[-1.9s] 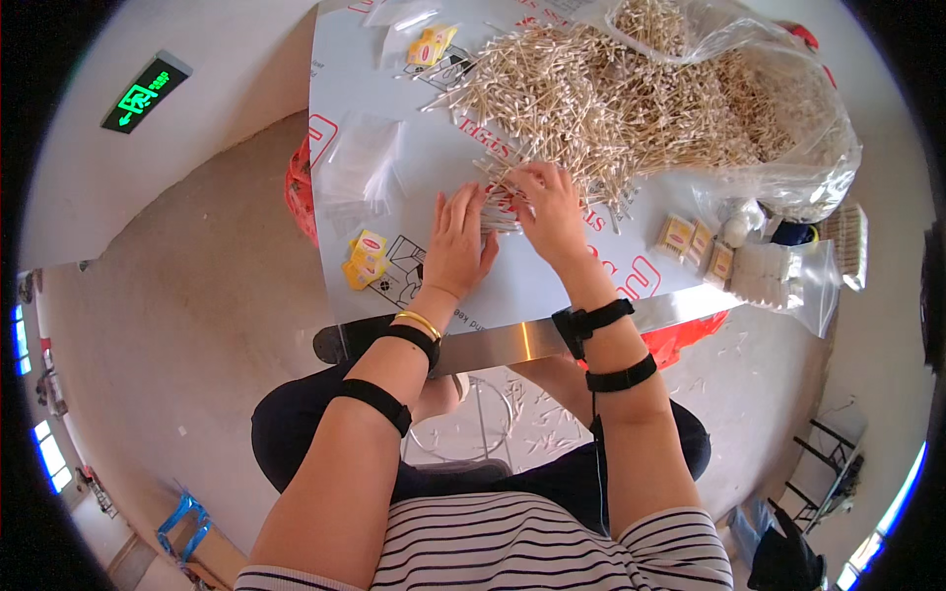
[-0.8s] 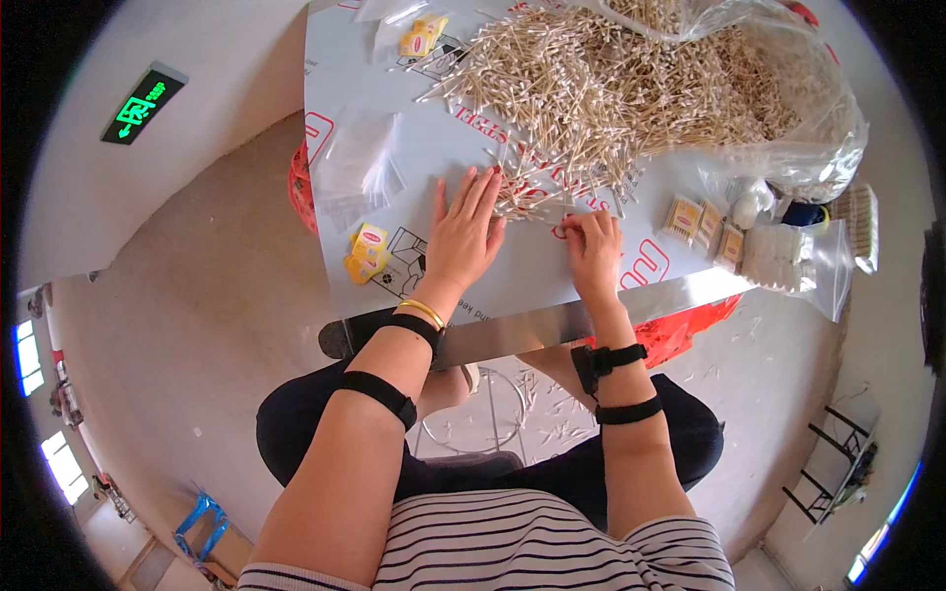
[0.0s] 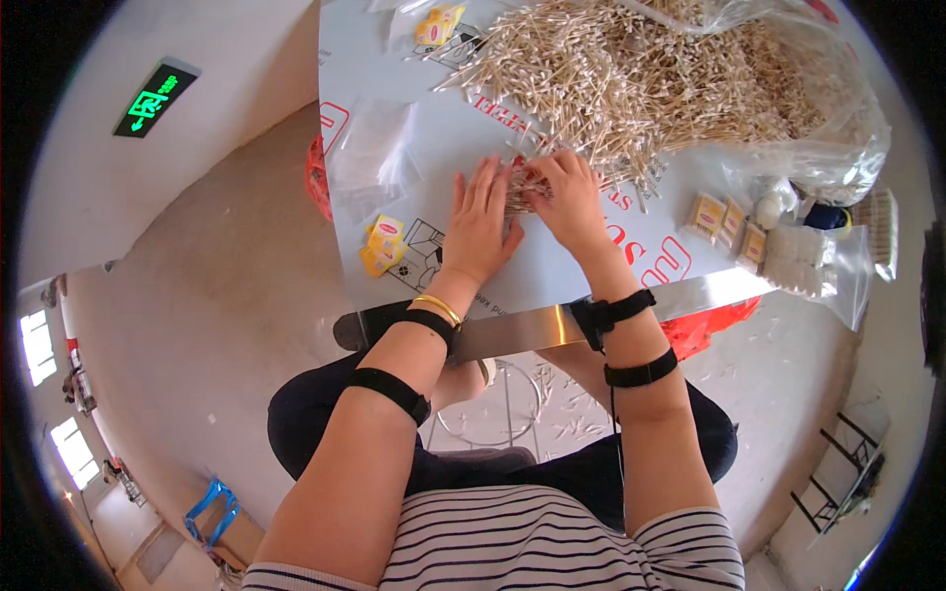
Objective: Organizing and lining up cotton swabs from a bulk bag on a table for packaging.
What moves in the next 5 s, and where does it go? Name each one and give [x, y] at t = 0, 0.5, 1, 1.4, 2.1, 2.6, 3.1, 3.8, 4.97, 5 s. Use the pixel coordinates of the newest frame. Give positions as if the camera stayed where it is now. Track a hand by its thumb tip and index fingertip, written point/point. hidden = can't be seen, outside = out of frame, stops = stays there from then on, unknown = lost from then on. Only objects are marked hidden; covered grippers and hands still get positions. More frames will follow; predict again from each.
small bunch of cotton swabs: [520, 186] [525, 187] [532, 190] [538, 188] [531, 194] [522, 188] [509, 193] [504, 208] [512, 208] [512, 208]
left hand: [514, 216]/[505, 164] [513, 215]/[507, 167] [518, 211]/[521, 165] [521, 211]/[514, 161] [513, 226]/[495, 173] [523, 226]/[505, 162] [505, 230]/[476, 175] [517, 242]/[490, 183] [509, 236]/[498, 187] [509, 235]/[499, 186]
right hand: [532, 191]/[530, 167] [546, 172]/[534, 157] [546, 193]/[541, 156] [561, 207]/[569, 156] [574, 219]/[589, 170] [533, 212]/[548, 165] [535, 210]/[550, 163] [501, 221]/[512, 167] [525, 214]/[523, 180] [526, 212]/[523, 180]

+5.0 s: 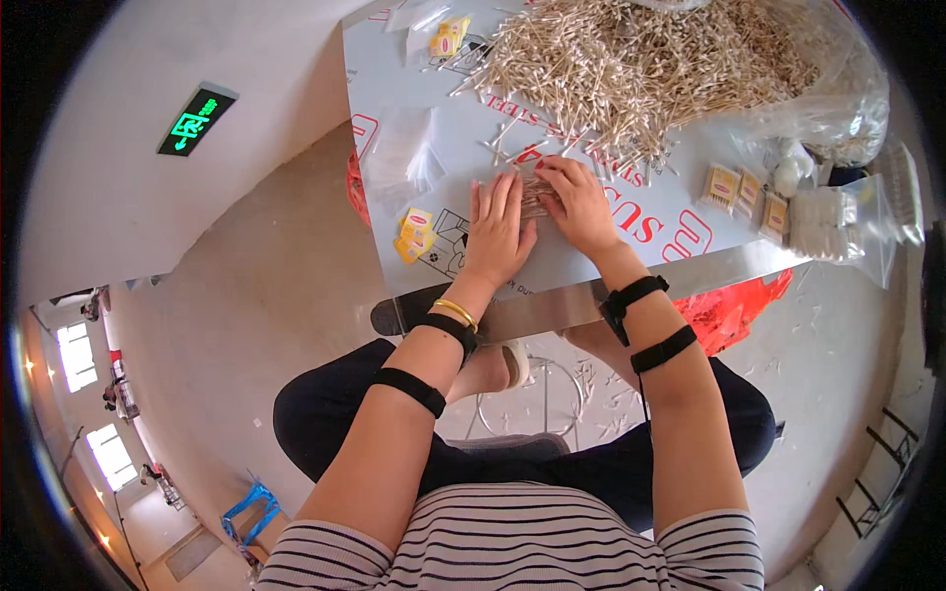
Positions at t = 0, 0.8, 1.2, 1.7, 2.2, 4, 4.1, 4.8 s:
small bunch of cotton swabs: [532, 195] [552, 198] [543, 203] [538, 209] [540, 212] [509, 211] [509, 211] [534, 205]
left hand: [533, 221]/[517, 175] [527, 217]/[529, 180] [515, 217]/[525, 184] [517, 213]/[528, 180] [521, 221]/[527, 184] [480, 203]/[487, 187] [482, 201]/[488, 187] [527, 217]/[525, 185]
right hand: [546, 198]/[539, 168] [586, 197]/[575, 180] [571, 189]/[559, 176] [561, 189]/[543, 176] [514, 149]/[500, 137] [528, 235]/[521, 186] [530, 233]/[524, 185] [552, 234]/[550, 185]

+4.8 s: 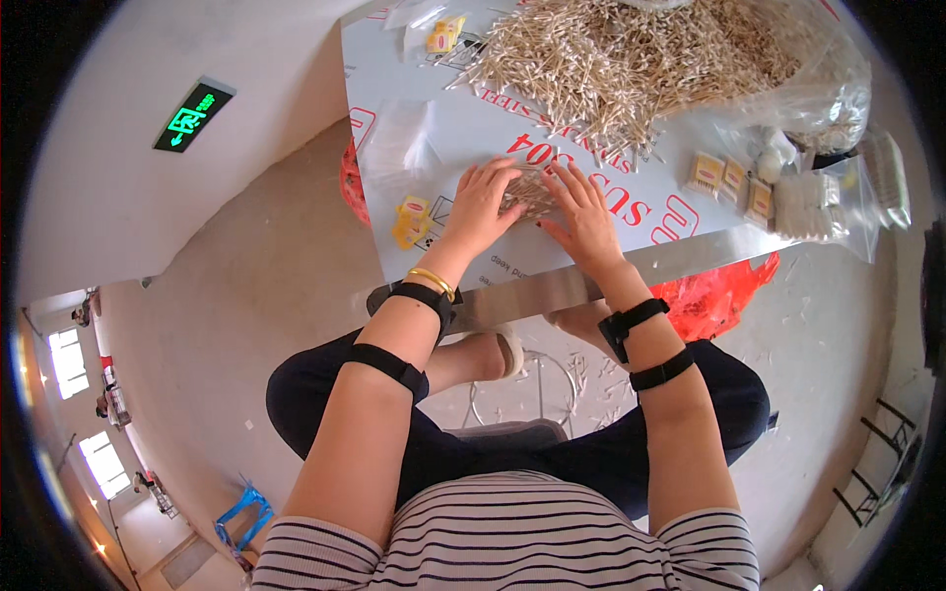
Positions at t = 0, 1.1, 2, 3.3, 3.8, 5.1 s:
left hand: [521, 204]/[519, 173] [513, 203]/[511, 198] [541, 240]/[514, 184] [495, 178]/[486, 180] [488, 176]/[487, 178] [489, 227]/[483, 210]
right hand: [545, 221]/[543, 173] [550, 235]/[551, 224] [542, 220]/[547, 174] [558, 185]/[566, 183] [570, 182]/[577, 178] [567, 193]/[556, 174]

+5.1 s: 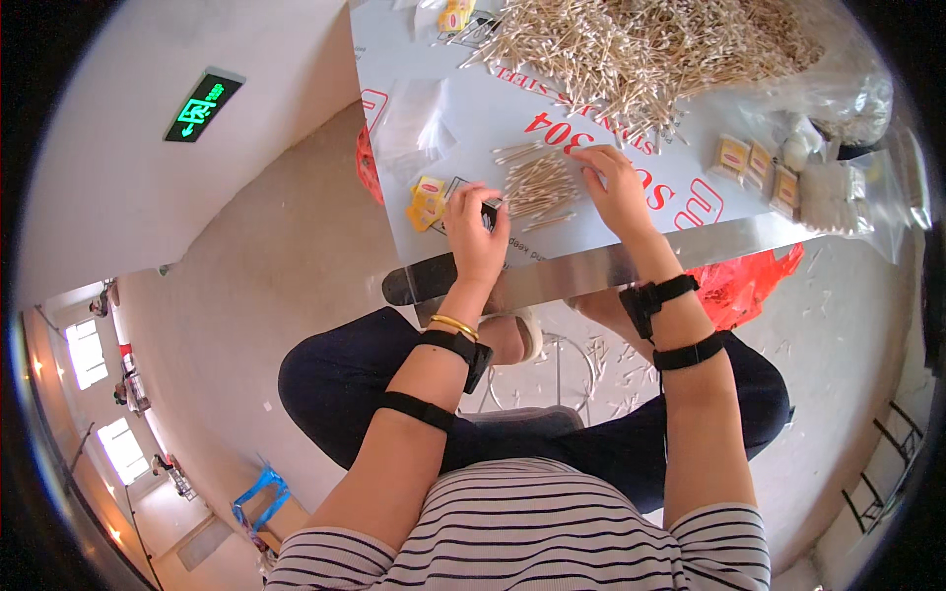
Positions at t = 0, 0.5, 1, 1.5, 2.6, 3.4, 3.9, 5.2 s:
left hand: [505, 208]/[499, 190] [530, 166]/[492, 135] [528, 171]/[507, 130] [516, 180]/[515, 140] [553, 239]/[537, 188] [536, 194]/[523, 142] [540, 208]/[528, 153] [522, 193]/[526, 183]
right hand: [587, 173]/[575, 153] [546, 177]/[561, 132] [607, 210]/[612, 171] [581, 173]/[590, 144] [555, 213]/[555, 169] [561, 209]/[572, 166] unknown

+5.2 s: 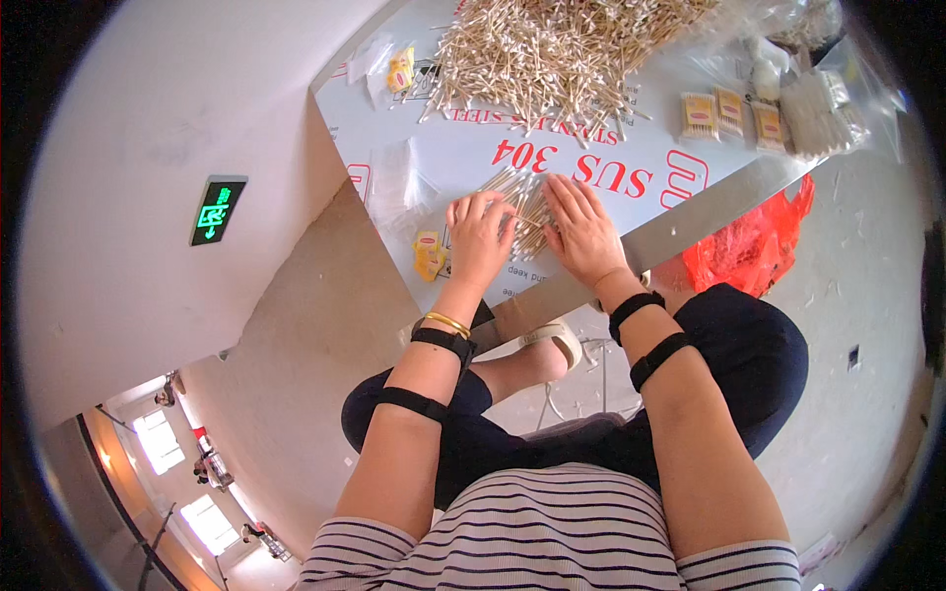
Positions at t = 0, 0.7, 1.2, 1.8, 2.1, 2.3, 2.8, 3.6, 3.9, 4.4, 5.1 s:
left hand: [512, 221]/[511, 211] [503, 211]/[498, 210] [505, 207]/[499, 205] [507, 203]/[503, 201] [502, 198]/[499, 197] [504, 206]/[501, 206] [506, 203]/[502, 202] [506, 207]/[503, 210] [503, 212]/[501, 203] [513, 210]/[508, 200] [523, 203]/[516, 196]

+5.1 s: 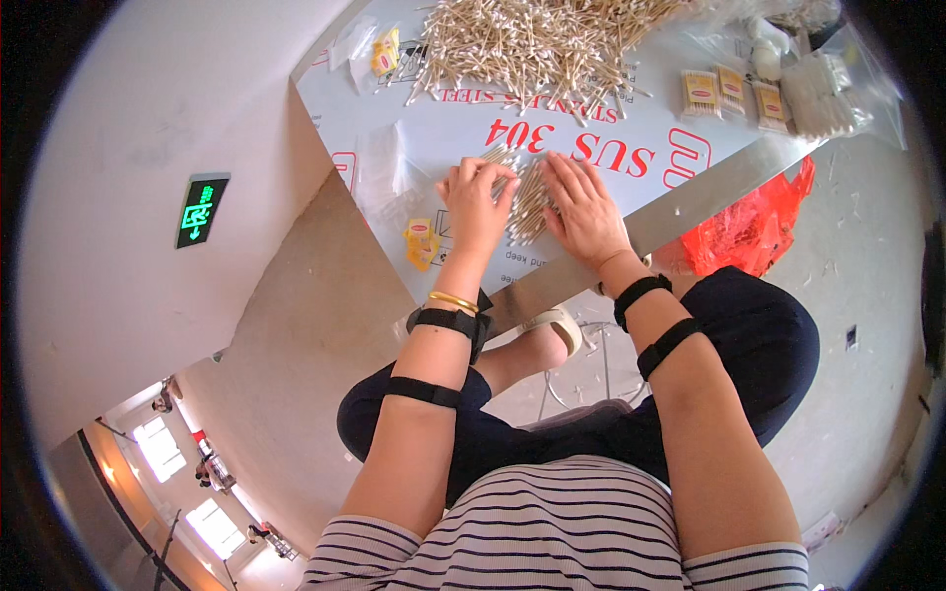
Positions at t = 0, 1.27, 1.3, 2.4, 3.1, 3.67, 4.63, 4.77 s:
left hand: [516, 185]/[510, 178] [499, 211]/[491, 205] [498, 211]/[491, 205] [530, 177]/[498, 137] [537, 211]/[497, 160] [495, 209]/[497, 203] [507, 197]/[509, 179] [513, 194]/[513, 178]

